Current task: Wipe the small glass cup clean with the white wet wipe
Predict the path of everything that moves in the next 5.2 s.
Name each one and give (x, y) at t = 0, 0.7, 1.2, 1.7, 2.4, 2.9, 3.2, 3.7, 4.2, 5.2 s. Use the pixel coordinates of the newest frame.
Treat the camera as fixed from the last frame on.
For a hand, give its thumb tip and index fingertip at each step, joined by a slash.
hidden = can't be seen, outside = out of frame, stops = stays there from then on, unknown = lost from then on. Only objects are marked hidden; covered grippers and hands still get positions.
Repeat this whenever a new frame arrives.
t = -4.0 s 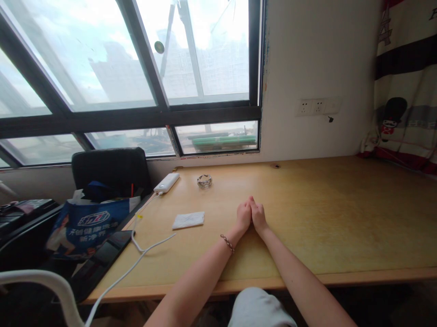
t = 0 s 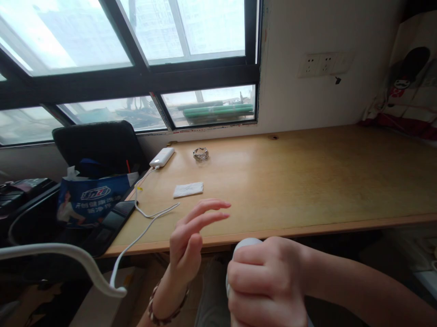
white wet wipe: (188, 190) (188, 190) (207, 188) (236, 195) (249, 171) (249, 174) (255, 177) (248, 173) (243, 168) (240, 171)
left hand: (196, 239)/(227, 218) (208, 209)/(204, 200) (215, 202)/(212, 193) (230, 200)/(234, 202) (238, 166)/(239, 166) (242, 172)/(243, 174) (253, 183)/(253, 182) (245, 173)/(246, 177) (245, 173)/(247, 173) (242, 175)/(241, 167)
right hand: outside/(255, 308) outside/(253, 301) outside/(266, 306) outside/(264, 284) (255, 167)/(254, 169) (255, 169)/(255, 170) (261, 166)/(262, 164) (258, 166)/(259, 161) (253, 172)/(254, 170) (251, 173)/(251, 159)

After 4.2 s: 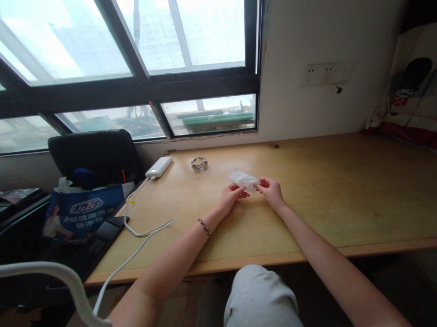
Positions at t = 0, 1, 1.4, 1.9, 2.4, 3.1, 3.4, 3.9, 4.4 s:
white wet wipe: (244, 181) (240, 185) (246, 192) (248, 195) (239, 182) (251, 186) (256, 187) (263, 176) (262, 179)
small glass cup: (199, 163) (199, 163) (199, 163) (199, 163) (199, 163) (199, 163) (199, 166) (249, 171) (251, 172)
left hand: (246, 187)/(248, 187) (242, 190)/(242, 179) (239, 183)/(246, 184) (240, 183)/(245, 184) (231, 178)/(236, 175) (207, 170)/(201, 162) (206, 171)/(202, 167) (247, 183)/(250, 180) (250, 186)/(254, 183)
right hand: (255, 186)/(256, 183) (252, 188)/(253, 172) (256, 183)/(251, 182) (255, 188)/(251, 186) (260, 184)/(254, 186) unknown

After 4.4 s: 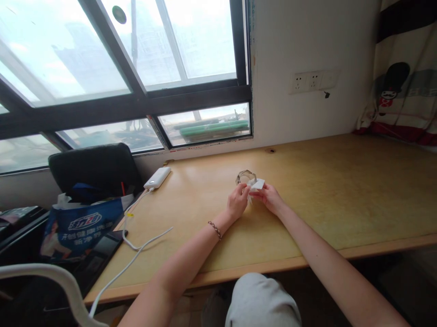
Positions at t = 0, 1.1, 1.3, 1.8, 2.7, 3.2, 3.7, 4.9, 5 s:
white wet wipe: (257, 185) (259, 197) (259, 196) (258, 198) (257, 197) (261, 199) (255, 200) stops
small glass cup: (247, 179) (252, 190) (250, 189) (253, 192) (251, 192) (253, 188) (251, 191) (250, 195) (250, 195)
left hand: (247, 193)/(250, 189) (257, 204)/(249, 179) (253, 196)/(249, 179) (250, 190)/(254, 183) (246, 186)/(254, 192) (257, 198)/(258, 189) (246, 185)/(252, 195) (249, 189)/(253, 199) (251, 191)/(253, 199)
right hand: (256, 188)/(254, 184) (256, 191)/(255, 189) (258, 187)/(258, 193) (257, 188)/(257, 193) (257, 189)/(260, 192) (256, 190)/(258, 197) (257, 188)/(259, 192) (255, 190)/(259, 196) (255, 189)/(258, 196)

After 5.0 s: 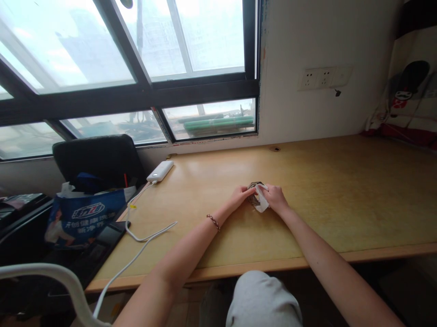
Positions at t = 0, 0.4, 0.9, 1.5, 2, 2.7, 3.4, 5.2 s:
white wet wipe: (262, 198) (258, 197) (262, 189) (253, 189) (248, 183) (251, 185) (255, 186) (249, 183)
small glass cup: (256, 193) (255, 187) (264, 179) (259, 181) (262, 183) (263, 184) (261, 187) (258, 187)
left hand: (256, 188)/(257, 196) (252, 186)/(257, 188) (251, 183)/(254, 179) (257, 189)/(258, 192) (245, 183)/(248, 189) (251, 191)/(255, 186) (263, 200)/(265, 198) (263, 202)/(254, 181)
right hand: (259, 186)/(262, 194) (259, 186)/(259, 191) (264, 185)/(262, 182) (260, 186)/(258, 177) (265, 181)/(261, 183) (267, 180)/(262, 182) (268, 179)/(262, 183) (270, 178)/(257, 184)

